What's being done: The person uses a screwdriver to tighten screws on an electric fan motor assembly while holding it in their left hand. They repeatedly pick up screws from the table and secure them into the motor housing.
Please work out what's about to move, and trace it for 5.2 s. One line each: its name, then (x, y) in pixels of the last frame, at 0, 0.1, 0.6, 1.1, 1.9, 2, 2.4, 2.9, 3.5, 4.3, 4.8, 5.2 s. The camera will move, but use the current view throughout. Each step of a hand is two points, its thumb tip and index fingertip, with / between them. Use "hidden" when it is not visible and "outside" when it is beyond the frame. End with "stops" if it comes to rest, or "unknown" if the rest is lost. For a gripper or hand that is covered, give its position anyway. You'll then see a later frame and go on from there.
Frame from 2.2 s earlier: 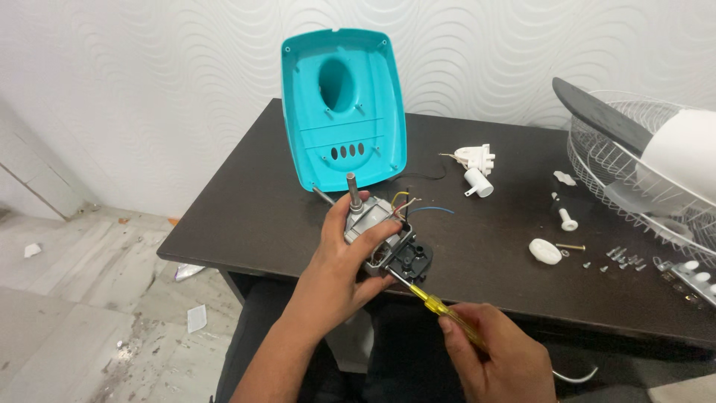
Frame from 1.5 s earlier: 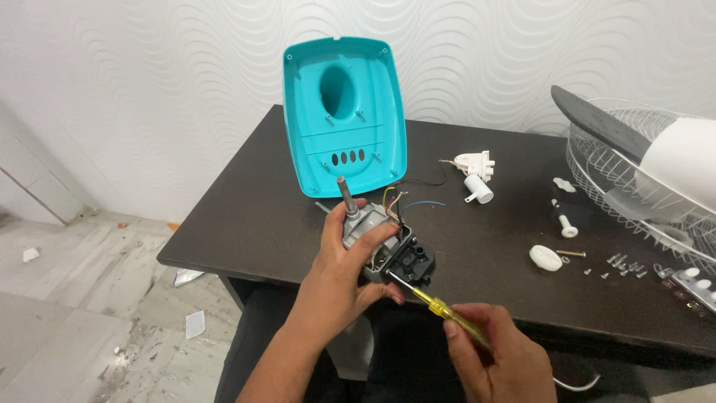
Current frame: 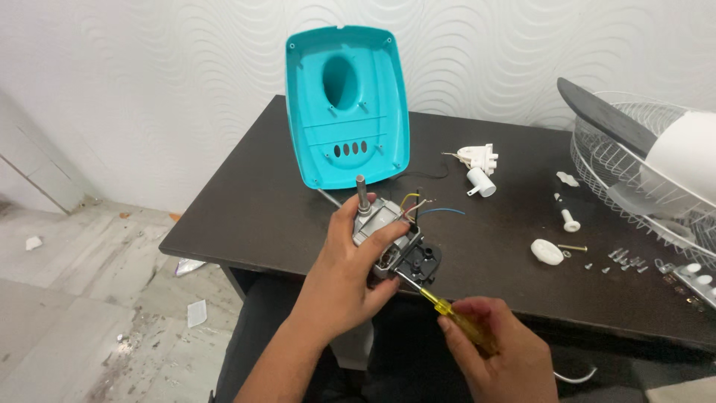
metal fan motor with black gearbox: (390, 237) (391, 237) (395, 239) (399, 241) (400, 241) (400, 240) (400, 241) (393, 238) (395, 243) (378, 236) (357, 226) (332, 219)
yellow-handled screwdriver: (444, 308) (447, 303) (447, 302) (456, 306) (458, 311) (455, 305) (452, 311) (508, 291) (466, 238) (467, 247) (466, 238) (465, 236)
left hand: (398, 285)/(404, 225) (404, 293)/(404, 227) (423, 302)/(410, 230) (424, 294)/(418, 241) (425, 298)/(419, 242) (427, 296)/(418, 241) (426, 299)/(419, 241) (429, 297)/(409, 224) (410, 289)/(405, 221) (387, 265)/(375, 201) (372, 259)/(340, 190) (352, 242)/(312, 190)
right hand: (444, 324)/(459, 309) (450, 318)/(460, 305) (461, 292)/(454, 314) (461, 311)/(465, 314) (458, 316)/(466, 305) (464, 312)/(462, 311) (463, 298)/(448, 323) (518, 308)/(520, 288) (461, 261)/(461, 233) (454, 264)/(465, 235) stops

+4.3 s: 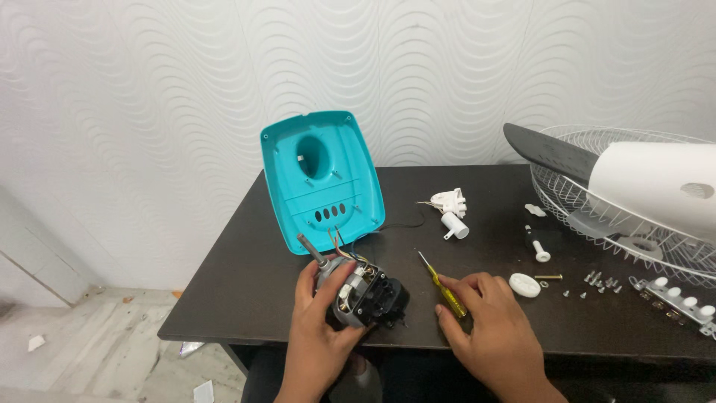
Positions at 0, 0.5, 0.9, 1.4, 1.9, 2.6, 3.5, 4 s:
metal fan motor with black gearbox: (358, 293) (337, 287) (314, 283) (312, 280) (320, 281) (343, 284) stops
yellow-handled screwdriver: (444, 291) (443, 283) (442, 280) stops
left hand: (371, 320)/(350, 261) (355, 317)/(317, 255) (335, 303)/(293, 257) (334, 300)/(285, 255) (338, 306)/(300, 248) (355, 309)/(342, 258) (356, 315)/(346, 263) (357, 311)/(347, 261)
right hand: (435, 310)/(443, 279) (437, 312)/(443, 279) (439, 311)/(446, 280) (484, 305)/(491, 282) (630, 298)/(640, 285) (615, 298)/(634, 302) (600, 297)/(608, 279) (597, 291)/(606, 275)

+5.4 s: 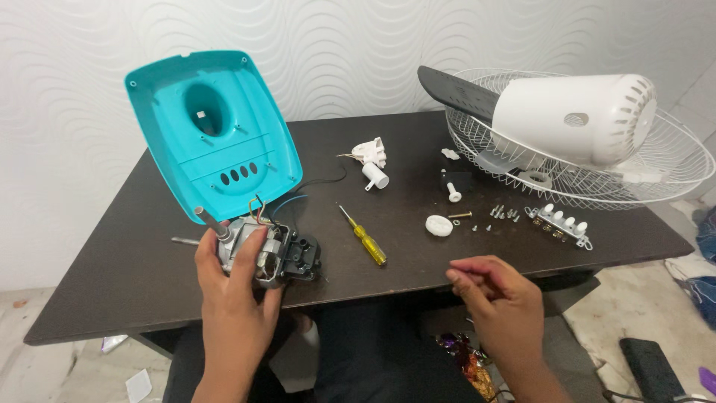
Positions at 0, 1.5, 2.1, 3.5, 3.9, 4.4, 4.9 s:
metal fan motor with black gearbox: (266, 251) (253, 257) stops
yellow-handled screwdriver: (362, 234) (362, 234) (362, 234) (362, 234) (362, 234) (352, 239) (354, 311)
small silver screw: (452, 265) (282, 284) (286, 284) (279, 284) stops
left hand: (278, 281)/(260, 228) (272, 289)/(232, 237) stops
right hand: (453, 276)/(454, 268) (294, 286)/(289, 287) (297, 287)/(292, 288) (286, 300)/(285, 280) (346, 260)/(346, 251) (357, 249)/(371, 242) (362, 323)/(368, 308)

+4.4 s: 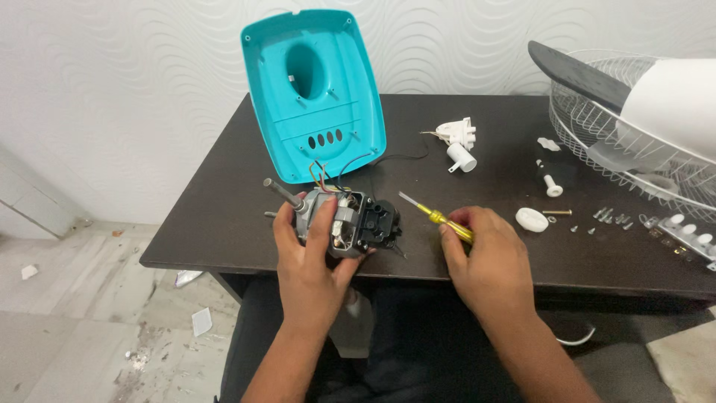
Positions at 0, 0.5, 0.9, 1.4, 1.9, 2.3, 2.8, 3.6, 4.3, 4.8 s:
yellow-handled screwdriver: (440, 218) (441, 291) (430, 275) (421, 269) (423, 263) (423, 257) stops
right hand: (446, 229)/(460, 225) (450, 304)/(456, 291) (439, 284)/(442, 276) (428, 284)/(434, 266) (436, 259)/(447, 256) (436, 257)/(441, 257) (427, 272)/(435, 261) (433, 272)/(438, 264) (433, 264)/(442, 264) (436, 267)/(446, 256)

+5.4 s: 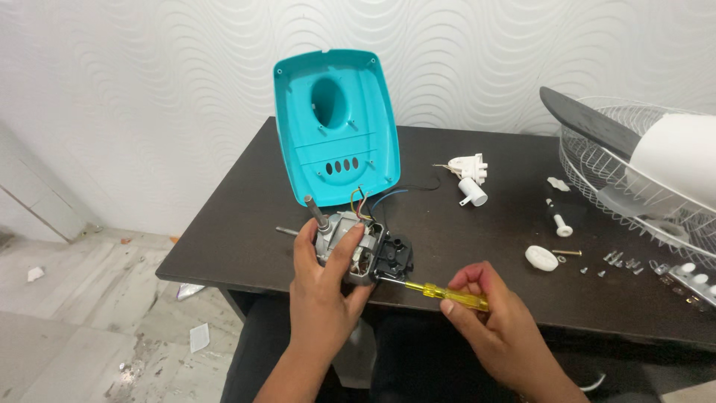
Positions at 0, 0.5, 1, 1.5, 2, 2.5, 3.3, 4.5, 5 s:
yellow-handled screwdriver: (433, 291) (432, 291) (437, 296) (437, 266) stops
small silver screw: (378, 276) (377, 277) (380, 279) (379, 281) (377, 281) (380, 278) (379, 280) (380, 280) (391, 284)
right hand: (444, 299)/(450, 288) (439, 296)/(444, 284) (453, 287)/(455, 310) (437, 278)/(454, 258) (384, 291)/(388, 271) (382, 288)/(388, 271) (382, 291)/(389, 276) (386, 294)/(391, 272) (388, 290)/(397, 273)

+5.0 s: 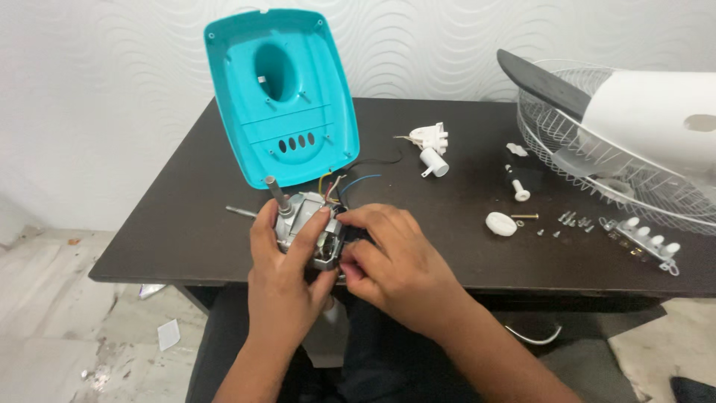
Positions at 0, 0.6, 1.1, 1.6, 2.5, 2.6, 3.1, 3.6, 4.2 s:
small silver screw: (347, 267) (362, 270) (373, 268) (373, 268) (373, 268) (373, 268) hidden hidden hidden
small silver screw: (556, 234) (556, 234) (556, 234) (556, 230) (439, 265) (388, 268) (341, 245) (339, 247) hidden
left hand: (335, 266)/(323, 209) (336, 269)/(321, 212) (331, 259)/(308, 205) stops
right hand: (348, 273)/(355, 254) (364, 287)/(373, 270) (491, 263)/(496, 254) (559, 235)/(568, 232) (446, 273)/(450, 263) (396, 280)/(393, 265) (342, 250)/(348, 242) (341, 253)/(346, 242) (330, 276)/(333, 245)

